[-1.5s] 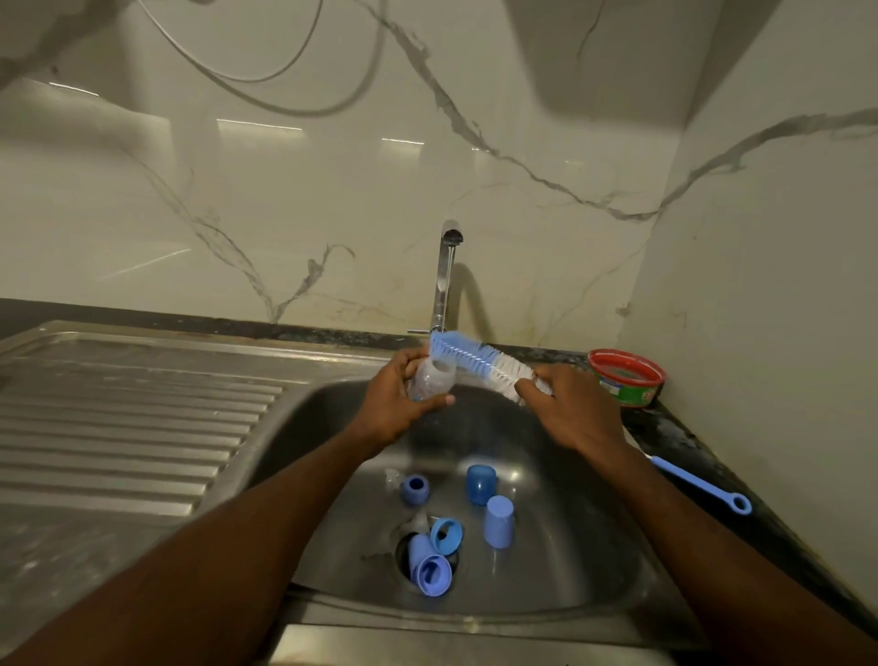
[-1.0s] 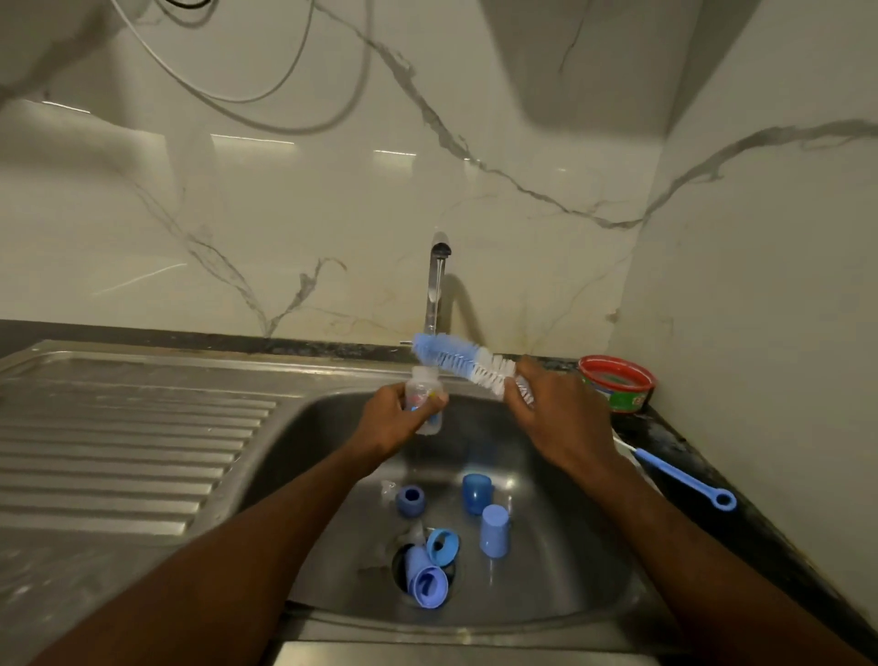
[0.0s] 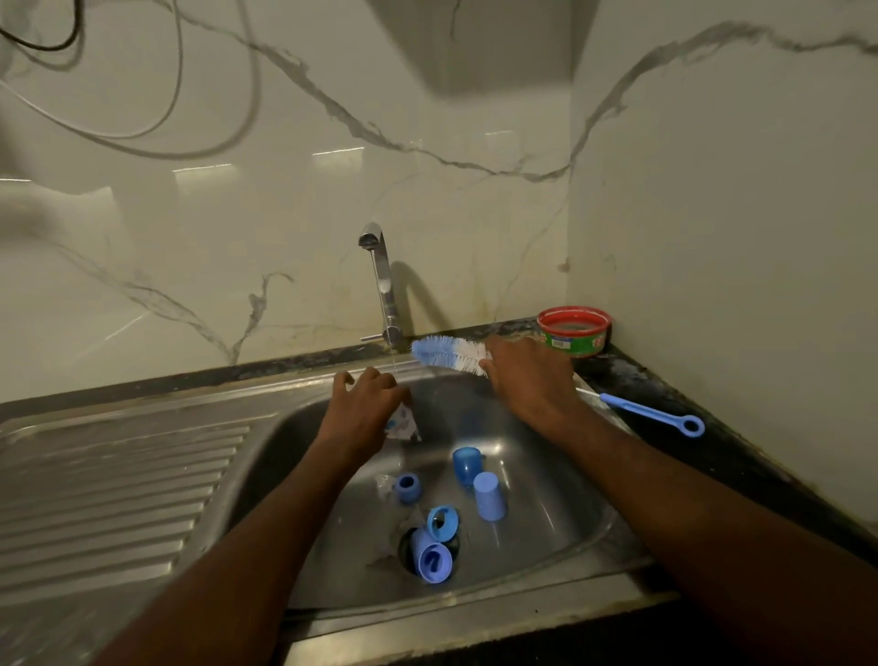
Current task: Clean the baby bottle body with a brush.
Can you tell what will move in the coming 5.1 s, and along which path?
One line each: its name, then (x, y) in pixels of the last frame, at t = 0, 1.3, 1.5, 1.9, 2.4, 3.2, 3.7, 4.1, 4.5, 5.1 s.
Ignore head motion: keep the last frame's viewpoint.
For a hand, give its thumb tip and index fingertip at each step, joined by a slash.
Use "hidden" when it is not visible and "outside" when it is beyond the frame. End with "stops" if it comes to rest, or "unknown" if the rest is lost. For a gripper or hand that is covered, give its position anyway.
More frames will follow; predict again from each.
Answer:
small clear printed baby bottle: (399, 422) (404, 386) (384, 382) (399, 385) (417, 396) (409, 388) (400, 385) (416, 390) (405, 385) (404, 389)
blue and white bottle brush: (472, 357) (464, 349) (484, 354) (453, 379) (453, 392) (453, 381) (453, 377) (450, 384) stops
left hand: (390, 433)/(407, 395) (406, 404)/(392, 361) (391, 405)/(374, 357) (406, 405)/(395, 361) (420, 416)/(413, 372) (413, 407)/(403, 365) (405, 401)/(389, 365) (419, 407)/(410, 365) (404, 404)/(398, 361) (406, 408)/(398, 367)
right hand: (481, 358)/(490, 343) (472, 353)/(482, 333) (488, 359)/(501, 331) (460, 377)/(467, 369) (454, 385)/(468, 376) (455, 374)/(471, 368) (460, 368)/(479, 374) (455, 377)/(472, 375) (450, 380)/(462, 377) (454, 383)/(463, 376)

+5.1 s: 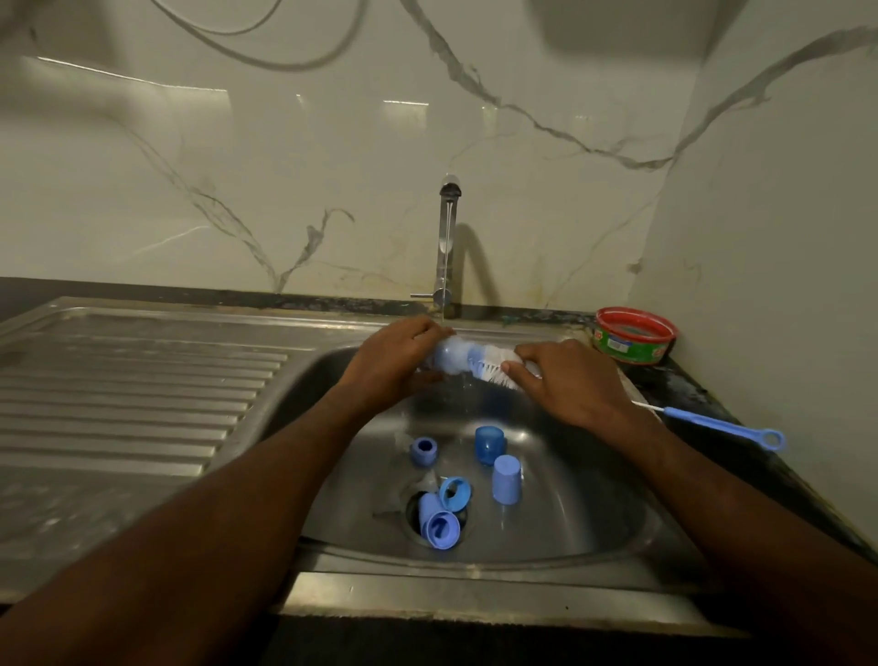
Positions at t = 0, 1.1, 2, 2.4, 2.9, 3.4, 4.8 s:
small clear printed baby bottle: (449, 354) (449, 373) (470, 348) (441, 361) (440, 363) (437, 344) (458, 372)
blue and white bottle brush: (499, 365) (484, 364) (514, 344) (482, 358) (482, 362) (497, 349) (495, 379)
left hand: (446, 374)/(447, 330) (470, 408)/(462, 347) (464, 376)/(466, 322) (464, 390)/(444, 317) (454, 385)/(441, 320) (437, 360)/(435, 315) (452, 381)/(467, 344)
right hand: (505, 359)/(513, 355) (494, 361)/(504, 350) (522, 341)/(537, 334) (486, 363)/(497, 345) (489, 366)/(500, 353) (513, 344)/(513, 342) (502, 376)/(502, 361)

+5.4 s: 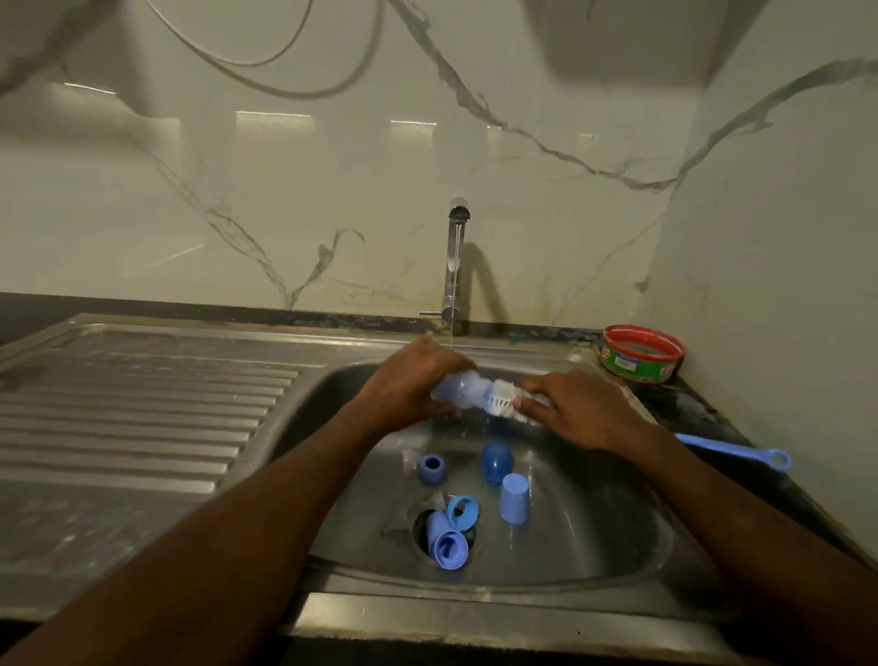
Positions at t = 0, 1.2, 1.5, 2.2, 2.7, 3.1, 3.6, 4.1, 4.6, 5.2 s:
small clear printed baby bottle: (461, 390) (501, 363) (444, 387) (481, 376) (472, 380) (462, 378) (460, 386) (447, 380) (441, 416) (439, 389)
blue and white bottle brush: (505, 398) (532, 361) (472, 392) (511, 370) (505, 389) (488, 376) (486, 381) (515, 379) (527, 407) (523, 408)
left hand: (464, 400)/(471, 363) (484, 403)/(488, 343) (459, 405)/(454, 333) (487, 417)/(482, 347) (461, 393)/(473, 353) (481, 415)/(469, 330) (476, 420)/(470, 366) (453, 399)/(454, 354) (429, 413)/(443, 383) (449, 404)/(429, 371)
right hand: (516, 397)/(515, 387) (543, 372)/(548, 359) (475, 394)/(482, 384) (520, 378)/(529, 374) (506, 382)/(514, 381) (495, 376)/(503, 373) (492, 381)/(498, 372) (516, 373)/(527, 360) (535, 397)/(548, 394) (533, 417)/(532, 399)

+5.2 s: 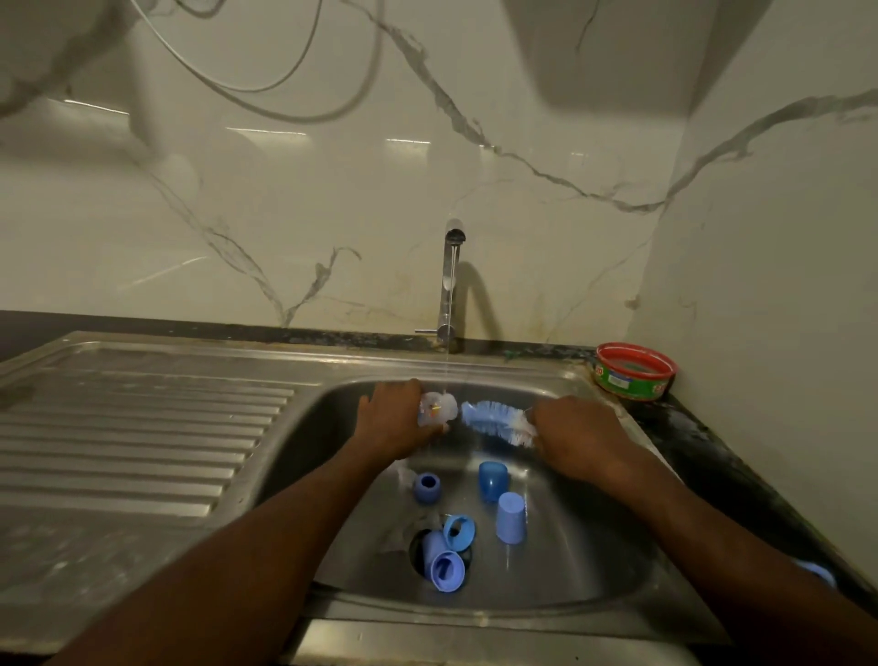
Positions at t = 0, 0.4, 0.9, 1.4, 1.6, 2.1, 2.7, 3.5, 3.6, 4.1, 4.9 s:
small clear printed baby bottle: (435, 408) (443, 395) (445, 386) (442, 381) (444, 373) (444, 388) (444, 402) (440, 428) (442, 381) (439, 403) (445, 420)
blue and white bottle brush: (519, 427) (514, 443) (502, 480) (511, 489) (512, 494) (517, 504) stops
left hand: (445, 423)/(424, 389) (458, 397)/(438, 389) (458, 383)/(439, 372) (451, 381)/(431, 364) (455, 375)/(432, 354) (451, 395)/(433, 380) (452, 407)/(431, 391) (448, 418)/(429, 411) (449, 398)/(428, 383) (451, 403)/(431, 392) (441, 429)/(455, 389)
right hand: (529, 436)/(528, 418) (524, 443)/(521, 422) (506, 482)/(521, 479) (511, 487)/(544, 486) (509, 492)/(530, 495) (518, 502)/(545, 501) (517, 500)/(535, 502) stops

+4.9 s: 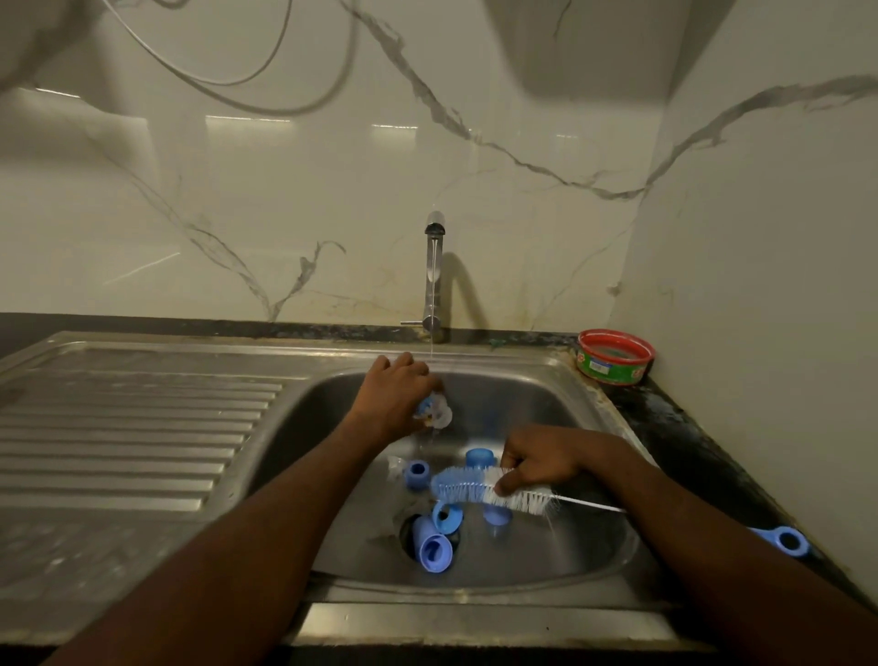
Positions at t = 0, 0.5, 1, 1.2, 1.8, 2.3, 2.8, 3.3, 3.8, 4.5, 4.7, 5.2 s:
small clear printed baby bottle: (431, 409) (436, 378) (429, 372) (425, 392) (425, 372) (424, 379) (431, 365) (434, 382) (437, 392) (433, 388) (435, 383) (419, 384)
blue and white bottle brush: (495, 488) (494, 485) (486, 484) (484, 486) (483, 488) (483, 488) (481, 488) (483, 486) (487, 480) (500, 468) (506, 429) (516, 397)
left hand: (427, 417)/(440, 379) (446, 376)/(423, 369) (440, 377)/(417, 359) (434, 391)/(412, 374) (438, 382)/(413, 361) (436, 383)/(410, 364) (441, 376)/(416, 355) (443, 399)/(421, 352) (448, 413)/(439, 365) (441, 401)/(415, 376) (442, 399)/(415, 371) (428, 402)/(412, 360)
right hand: (495, 486)/(516, 485) (491, 481)/(511, 487) (484, 480)/(520, 477) (482, 481)/(506, 483) (479, 481)/(501, 482) (481, 485)/(501, 485) (481, 484)/(507, 485) (483, 482)/(509, 484) (486, 478)/(521, 470) (495, 463)/(518, 456) (502, 427)/(514, 409) (535, 401)/(535, 397)

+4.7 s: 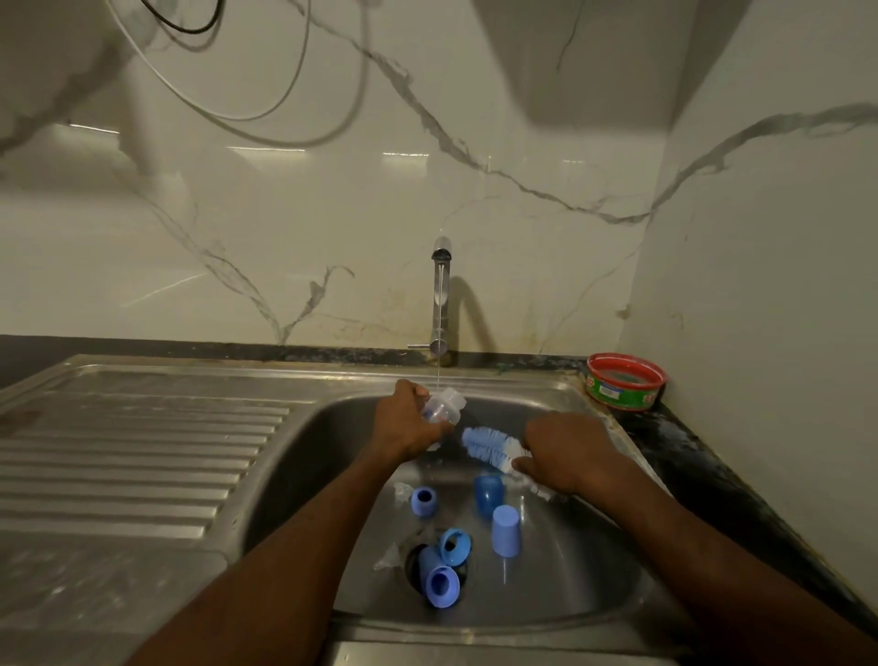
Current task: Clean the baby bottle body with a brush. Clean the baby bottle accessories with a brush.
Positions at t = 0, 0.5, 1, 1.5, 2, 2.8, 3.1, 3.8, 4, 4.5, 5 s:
small clear printed baby bottle: (442, 408) (426, 409) (369, 345) (362, 350) (387, 444) outside outside outside outside outside outside
blue and white bottle brush: (514, 456) (524, 423) (507, 354) (498, 351) (498, 436) (125, 340) (106, 354) (117, 361) (166, 361) (363, 381) (474, 455)
left hand: (449, 424)/(422, 395) (435, 427)/(419, 384) (398, 354)/(356, 311) (389, 369)/(352, 329) (401, 446)/(378, 410) (15, 365)/outside (3, 377)/outside (20, 379)/outside (69, 357)/(41, 318) (313, 395)/(296, 360) (408, 488)/(399, 459)
right hand: (510, 453)/(523, 435) (544, 427)/(544, 423) (518, 361)/(537, 356) (521, 359)/(530, 355) (502, 429)/(511, 424) (144, 336)/(158, 336) (126, 355)/(130, 351) (128, 360)/(146, 352) (178, 361)/(191, 359) (371, 383)/(380, 377) (484, 458)/(491, 452)

